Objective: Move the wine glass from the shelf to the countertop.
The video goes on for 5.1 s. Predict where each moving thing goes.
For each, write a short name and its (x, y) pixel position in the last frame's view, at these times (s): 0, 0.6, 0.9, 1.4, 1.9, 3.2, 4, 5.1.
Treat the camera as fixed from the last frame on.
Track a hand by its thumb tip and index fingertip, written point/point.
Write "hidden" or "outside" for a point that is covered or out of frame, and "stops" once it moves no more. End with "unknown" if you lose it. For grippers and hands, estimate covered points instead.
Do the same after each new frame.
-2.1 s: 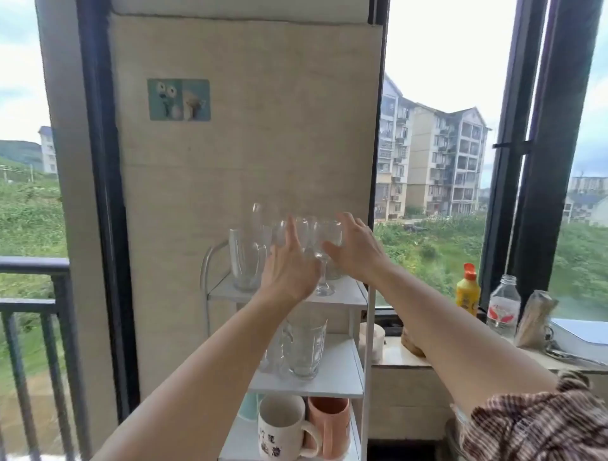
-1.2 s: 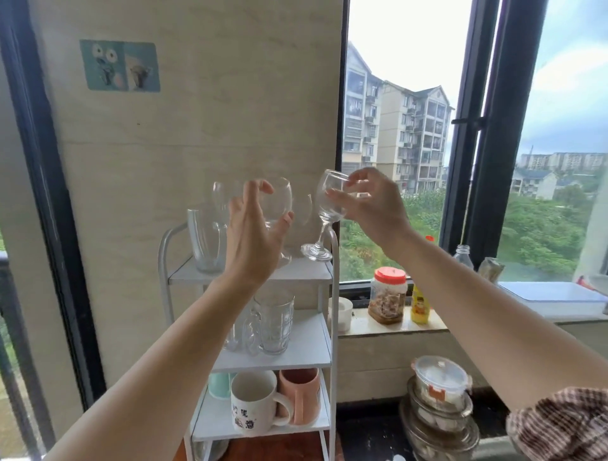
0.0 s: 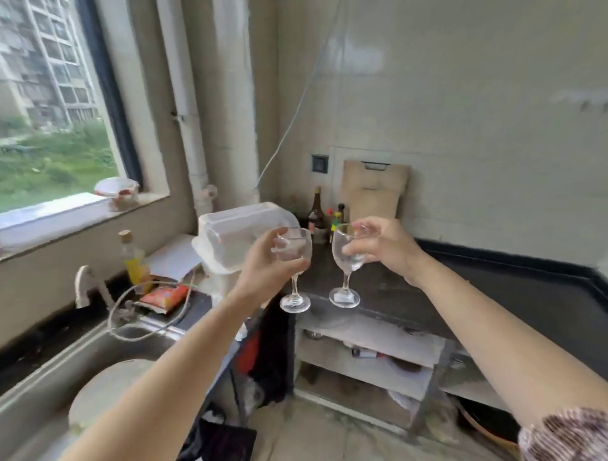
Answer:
small wine glass: (294, 264) (417, 230) (440, 232) (442, 244) (439, 240) stops
small wine glass: (347, 261) (449, 236) (466, 237) (463, 249) (452, 245) stops
left hand: (308, 262)/(294, 230) (426, 233)/(419, 213) (447, 235)/(438, 218) (448, 246)/(439, 235) (443, 242)/(438, 234) (340, 243)/(326, 239) outside unknown
right hand: (341, 250)/(348, 227) (445, 229)/(452, 217) (464, 232)/(470, 222) (462, 246)/(464, 238) (453, 242)/(455, 234) (358, 232)/(351, 225) outside unknown

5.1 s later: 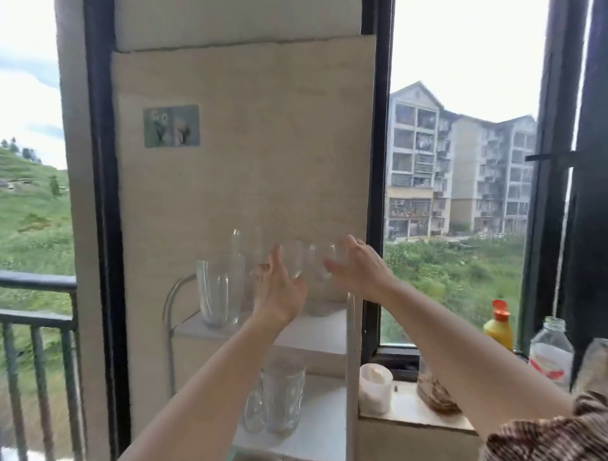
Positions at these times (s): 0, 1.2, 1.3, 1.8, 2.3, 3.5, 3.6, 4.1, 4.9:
small wine glass: (290, 271) (370, 231) (434, 249) hidden hidden hidden hidden hidden hidden
small wine glass: (323, 273) (442, 242) (522, 268) hidden hidden hidden hidden hidden hidden
left hand: (301, 272)/(277, 240) (389, 235)/(374, 206) (455, 252)/(432, 214) unknown
right hand: (325, 259)/(339, 249) (451, 225)/(468, 208) (528, 245)/(541, 224) unknown

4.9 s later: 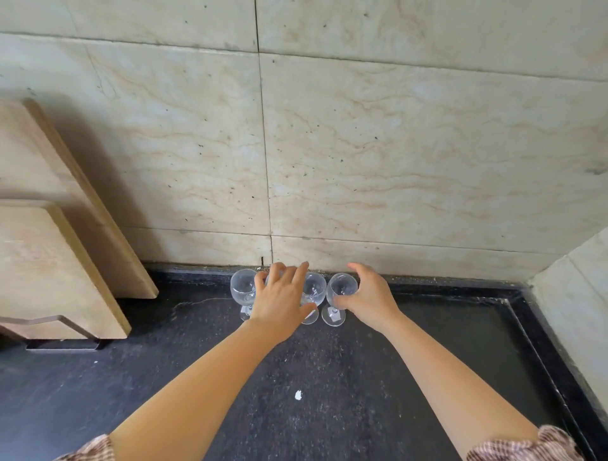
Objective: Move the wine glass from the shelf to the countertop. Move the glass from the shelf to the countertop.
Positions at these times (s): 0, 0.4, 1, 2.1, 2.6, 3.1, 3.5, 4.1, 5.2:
left hand: (316, 297)/(305, 257) (186, 313)/(180, 281) unknown
right hand: (331, 298)/(347, 263) (239, 309)/(249, 286) unknown

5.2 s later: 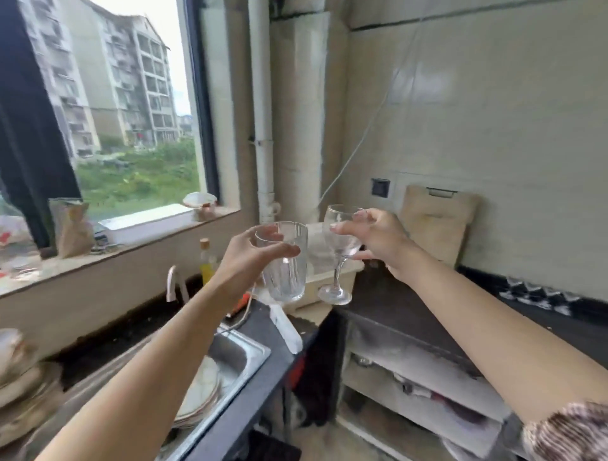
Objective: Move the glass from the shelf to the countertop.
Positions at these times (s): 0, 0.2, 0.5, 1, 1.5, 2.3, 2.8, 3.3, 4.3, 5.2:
large wine glass: (340, 249) (411, 254) (468, 254) (541, 275) (569, 285) (570, 303) (595, 307) (592, 305) stops
ribbed glass mug: (283, 262) (363, 257) (426, 250) (496, 265) (526, 281) (514, 293) stops
left hand: (301, 252)/(288, 229) (378, 248)/(368, 234) (441, 243)/(431, 231) (512, 262)/(500, 249) (540, 279)/(519, 268) (524, 295)/(508, 282) (523, 297)/(510, 281) (521, 298)/(508, 280) (456, 258)/(445, 251) (187, 398)/(137, 401)
right hand: (330, 225)/(347, 217) (405, 234)/(416, 227) (462, 235)/(473, 230) (534, 258)/(552, 254) (568, 270)/(578, 266) (568, 290)/(576, 284) (592, 291)/(606, 289) (590, 292)/(607, 288) (477, 257)/(470, 252) (250, 350)/(230, 314)

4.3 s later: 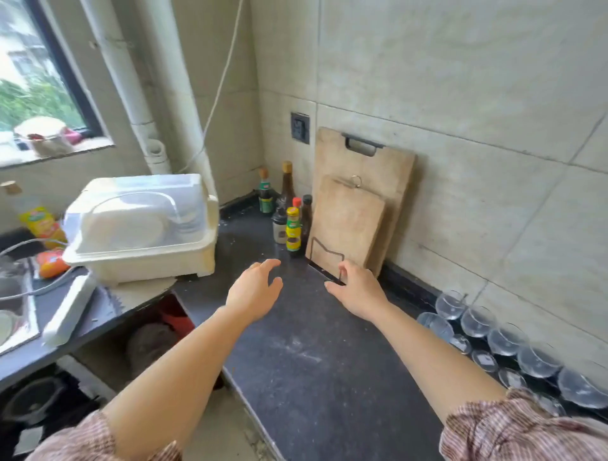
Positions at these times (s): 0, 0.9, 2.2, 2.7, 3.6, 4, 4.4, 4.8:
left hand: (278, 276)/(278, 258) outside unknown
right hand: (324, 281)/(338, 265) outside unknown

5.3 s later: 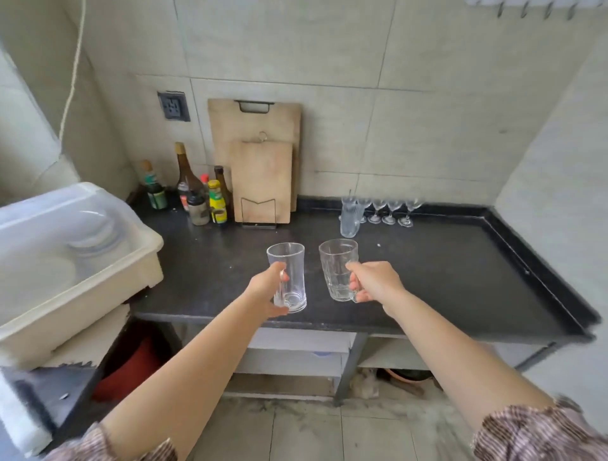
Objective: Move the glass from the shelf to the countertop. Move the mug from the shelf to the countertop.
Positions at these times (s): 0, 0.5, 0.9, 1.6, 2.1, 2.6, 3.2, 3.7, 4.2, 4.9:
tall smooth glass mug: (288, 277) (366, 243) (376, 228) (366, 227) (364, 230) (362, 230) (362, 230) hidden hidden hidden
faceted glass mug: (340, 270) (407, 229) (411, 214) (401, 209) (401, 212) (403, 208) hidden hidden hidden hidden
left hand: (286, 267)/(289, 278) (374, 225)/(374, 234) (383, 213)/(387, 220) (378, 216)/(381, 222) (376, 219)/(376, 220) (366, 219)/(365, 222) (130, 374)/(115, 362) unknown
right hand: (348, 264)/(349, 281) (411, 226)/(410, 238) (412, 218)/(410, 224) (399, 223)/(398, 224) (401, 225)/(398, 232) (385, 224)/(390, 226) (187, 330)/(181, 309) unknown

